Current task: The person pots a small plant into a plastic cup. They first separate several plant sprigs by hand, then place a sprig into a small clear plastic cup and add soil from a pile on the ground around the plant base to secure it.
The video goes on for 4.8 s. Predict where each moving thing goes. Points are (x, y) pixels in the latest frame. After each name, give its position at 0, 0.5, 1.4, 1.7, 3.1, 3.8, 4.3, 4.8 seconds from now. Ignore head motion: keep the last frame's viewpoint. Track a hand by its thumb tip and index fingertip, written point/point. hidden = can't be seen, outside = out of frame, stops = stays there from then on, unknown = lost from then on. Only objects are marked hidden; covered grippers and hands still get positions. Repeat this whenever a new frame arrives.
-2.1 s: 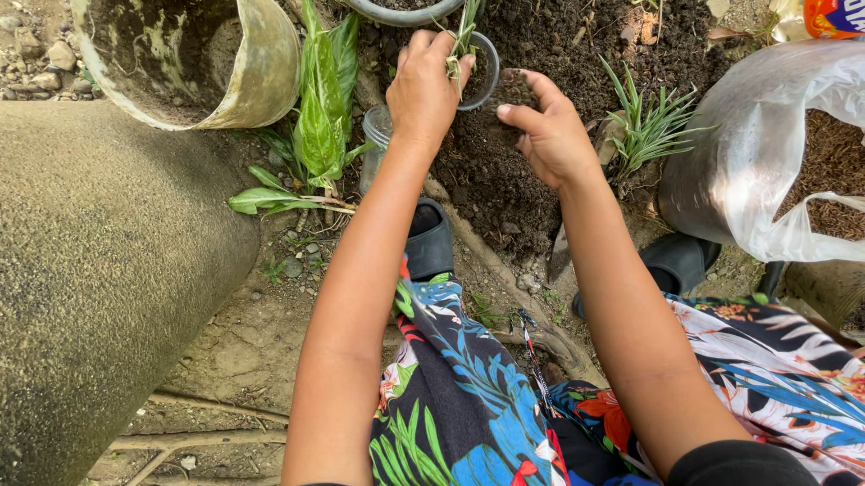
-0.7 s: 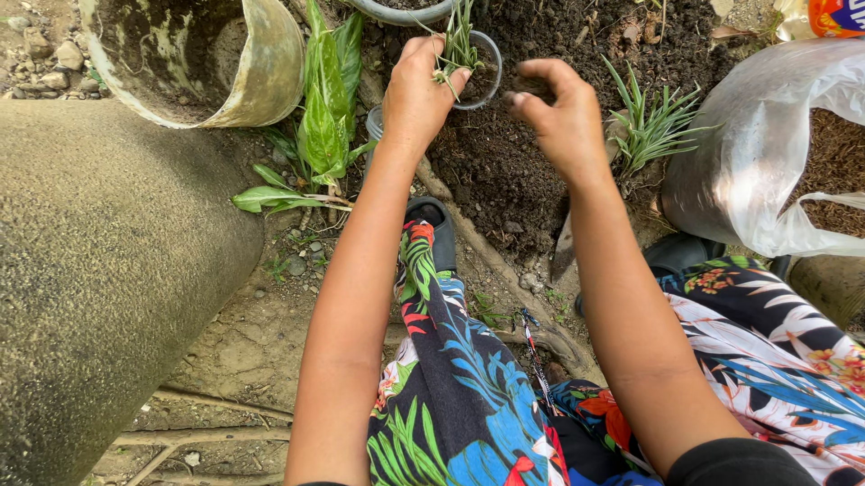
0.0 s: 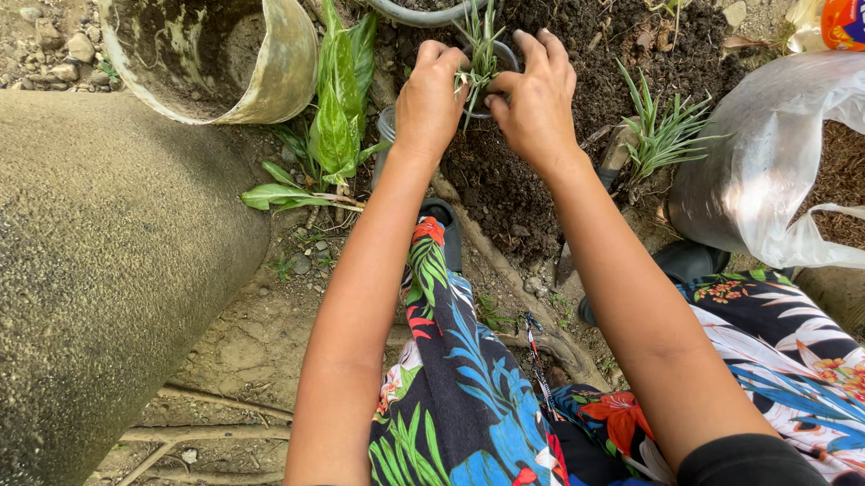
small plant sprig with thin striped leaves: (478, 62) (485, 62) (478, 56) (480, 61) (483, 84) (481, 62) stops
left hand: (465, 84)/(463, 63) (473, 96)/(468, 50) (464, 93)/(461, 41) (465, 87)/(461, 40) (469, 98)/(480, 64) (461, 81)/(453, 36) (445, 72)/(444, 50) (475, 115)/(449, 34)
right hand: (496, 105)/(494, 93) (515, 88)/(521, 85) (500, 111)/(493, 87) (515, 109)/(501, 93) (520, 78)/(494, 46) (538, 96)/(515, 88) (546, 103)/(527, 85) (513, 111)/(489, 96)

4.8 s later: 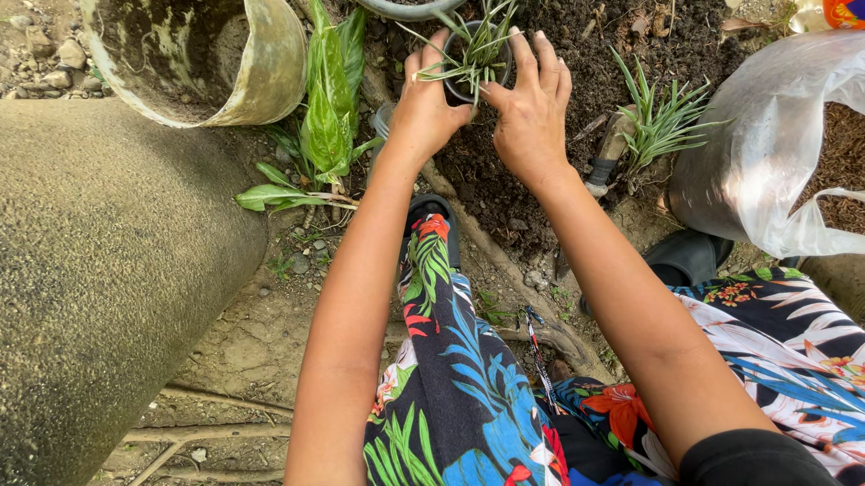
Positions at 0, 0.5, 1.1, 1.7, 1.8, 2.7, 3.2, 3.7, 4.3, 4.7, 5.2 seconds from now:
small clear plastic cup with soil: (477, 63) (480, 61) (485, 56) (525, 102) (524, 107) (533, 109) stops
small plant sprig with thin striped leaves: (476, 55) (477, 53) (480, 46) (526, 89) (526, 92) (512, 83) (512, 83) (535, 80) (520, 77) (523, 80) (511, 89)
left hand: (471, 111)/(440, 30) (464, 110)/(439, 40) (457, 73)/(458, 37) (492, 112)/(504, 75) (494, 115)/(503, 75) (457, 114)/(454, 80) (508, 138)/(487, 56) (525, 118)/(527, 78) (521, 99)/(520, 83) (521, 102)/(523, 81) (499, 128)/(510, 67)
right hand: (508, 106)/(483, 91) (531, 101)/(508, 75) (537, 154)/(530, 133) (521, 144)/(532, 97) (521, 145)/(535, 95) (783, 167)/(820, 156) (746, 173)/(788, 140) (761, 175)/(809, 145) (537, 122)/(545, 98) (543, 110)/(547, 105) (841, 168)/(850, 145)

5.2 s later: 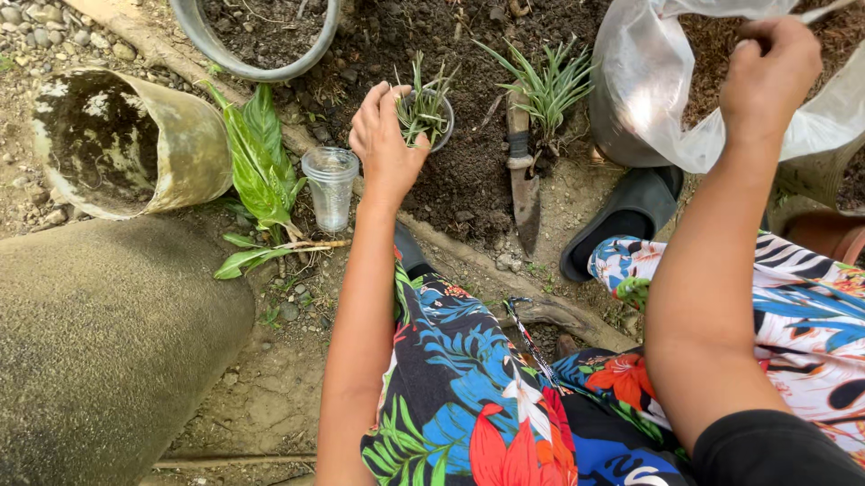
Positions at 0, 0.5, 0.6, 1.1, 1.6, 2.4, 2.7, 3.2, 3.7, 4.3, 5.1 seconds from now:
small plant sprig with thin striped leaves: (423, 107) (435, 94) (440, 92) (435, 98) (436, 101) (426, 134) (428, 138) (425, 140) (432, 139) (423, 113) (435, 104)
left hand: (423, 142)/(407, 91) (446, 118)/(421, 74) (448, 113)/(427, 75) (437, 103)/(426, 92) (445, 120)/(433, 90) (435, 133)/(429, 120) (435, 139)/(427, 120) (432, 140)/(425, 122) (435, 143)/(426, 120) (428, 118)/(421, 106) (436, 133)/(425, 90)
right hand: (743, 58)/(741, 35) (661, 88)/(697, 25) (664, 90)/(692, 25) (692, 72)/(705, 44) (724, 59)/(739, 31) (449, 104)/(444, 80) (441, 112)/(427, 88) (446, 111)/(425, 89) (449, 117)/(428, 91) (448, 122)/(444, 95) (454, 122)/(454, 94)

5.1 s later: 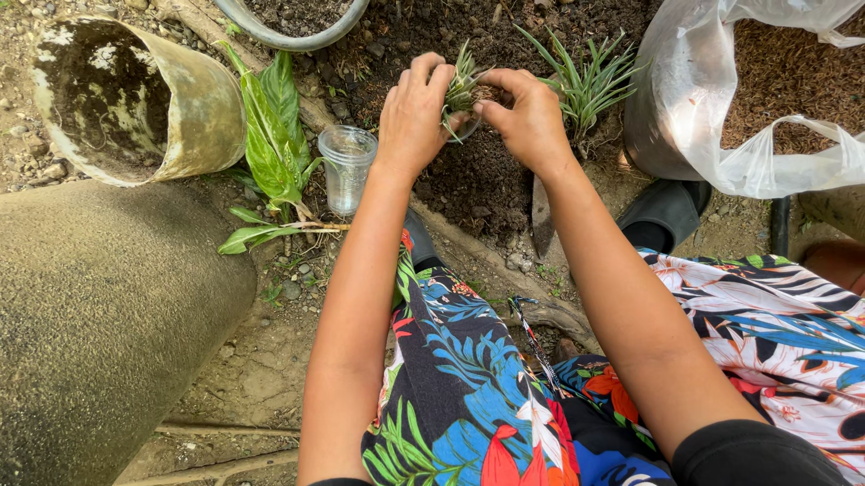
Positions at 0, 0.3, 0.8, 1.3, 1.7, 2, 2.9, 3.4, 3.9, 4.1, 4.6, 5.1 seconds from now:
small plant sprig with thin striped leaves: (459, 86) (458, 71) (460, 53) (453, 56) (447, 74) (442, 100) (455, 83) (447, 92) (462, 90) (463, 84) (460, 78) (457, 86)
left hand: (458, 118)/(451, 70) (460, 100)/(447, 67) (466, 86)/(448, 48) (466, 82)/(443, 54) (465, 91)/(439, 64) (451, 156)/(419, 88) (445, 142)/(438, 94) (441, 122)/(433, 93) (449, 120)/(441, 89) (449, 115)/(444, 92) (449, 113)/(440, 81) (445, 120)/(440, 85)
right hand: (478, 107)/(481, 77) (492, 127)/(494, 99) (467, 141)/(456, 121) (477, 130)/(457, 106) (480, 133)/(475, 110) (492, 141)/(478, 129) (492, 149)/(456, 119) (502, 140)/(482, 137) (512, 129)/(493, 113) (472, 157)/(476, 135) (511, 142)/(523, 121) (751, 76)/(776, 48)

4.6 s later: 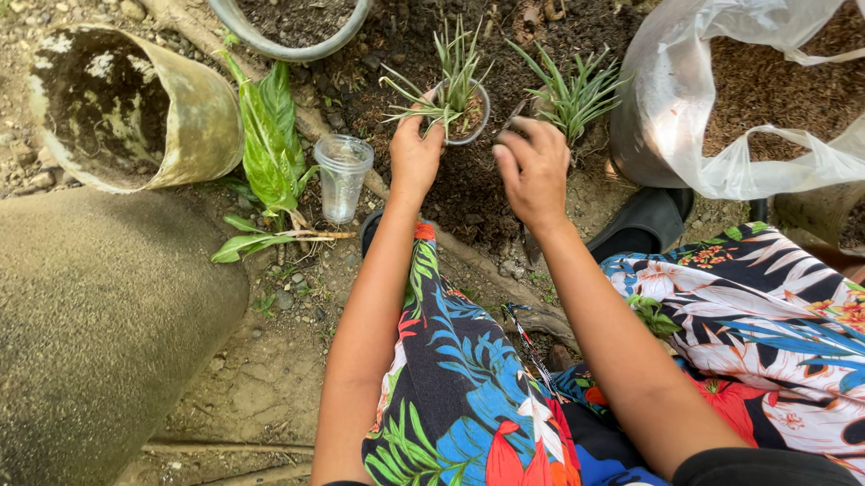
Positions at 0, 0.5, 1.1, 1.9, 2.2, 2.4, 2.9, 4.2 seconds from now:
small plant sprig with thin striped leaves: (451, 88) (449, 95) (448, 94) (450, 135) (450, 142) (452, 143) (453, 145) (446, 138)
left hand: (441, 121)/(432, 91) (438, 128)/(432, 95) (439, 124)/(432, 78) (461, 133)/(459, 117) (458, 131)/(459, 123) (456, 131)/(458, 124) (457, 134)/(460, 125) (458, 138)/(449, 117)
right hand: (502, 148)/(513, 128) (722, 89)/(744, 63) (730, 75)/(741, 62) (484, 76)/(486, 62) (457, 94)/(450, 75) (451, 107)/(440, 89) (457, 97)/(450, 79) (469, 116)/(460, 102)

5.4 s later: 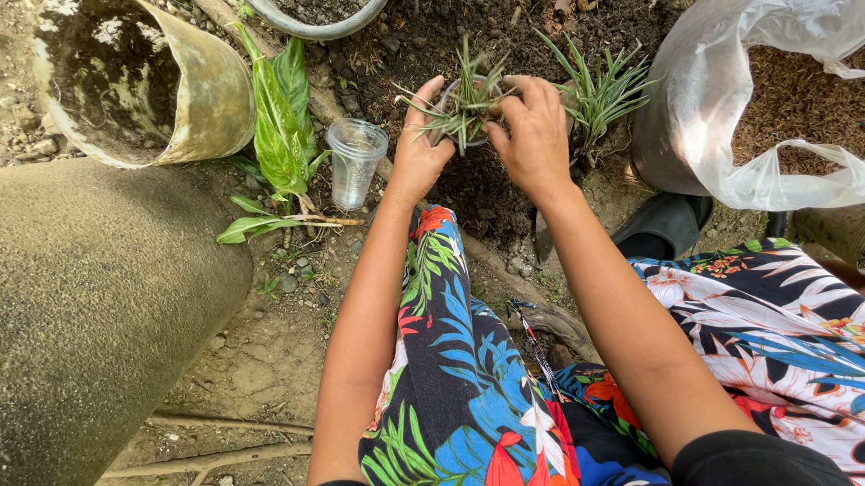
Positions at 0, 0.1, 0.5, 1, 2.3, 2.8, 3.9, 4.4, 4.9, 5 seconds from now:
small plant sprig with thin striped leaves: (465, 107) (464, 104) (482, 98) (468, 96) (459, 92) (466, 112) (473, 131) (465, 102) (465, 93) (467, 95)
left hand: (451, 145)/(442, 80) (455, 145)/(442, 76) (453, 133)/(457, 77) (452, 119)/(448, 82) (478, 128)/(444, 62) (479, 139)/(468, 92) (474, 139)/(478, 103) (470, 121)/(460, 88) (456, 133)/(451, 76) (450, 136)/(449, 78)
right hand: (487, 130)/(499, 113) (495, 126)/(505, 110) (519, 107)/(520, 89) (507, 94)/(508, 84) (520, 81)/(511, 55) (530, 90)/(525, 53) (484, 90)/(464, 62) (527, 108)/(525, 81) (489, 173)/(484, 147) (497, 165)/(493, 145)

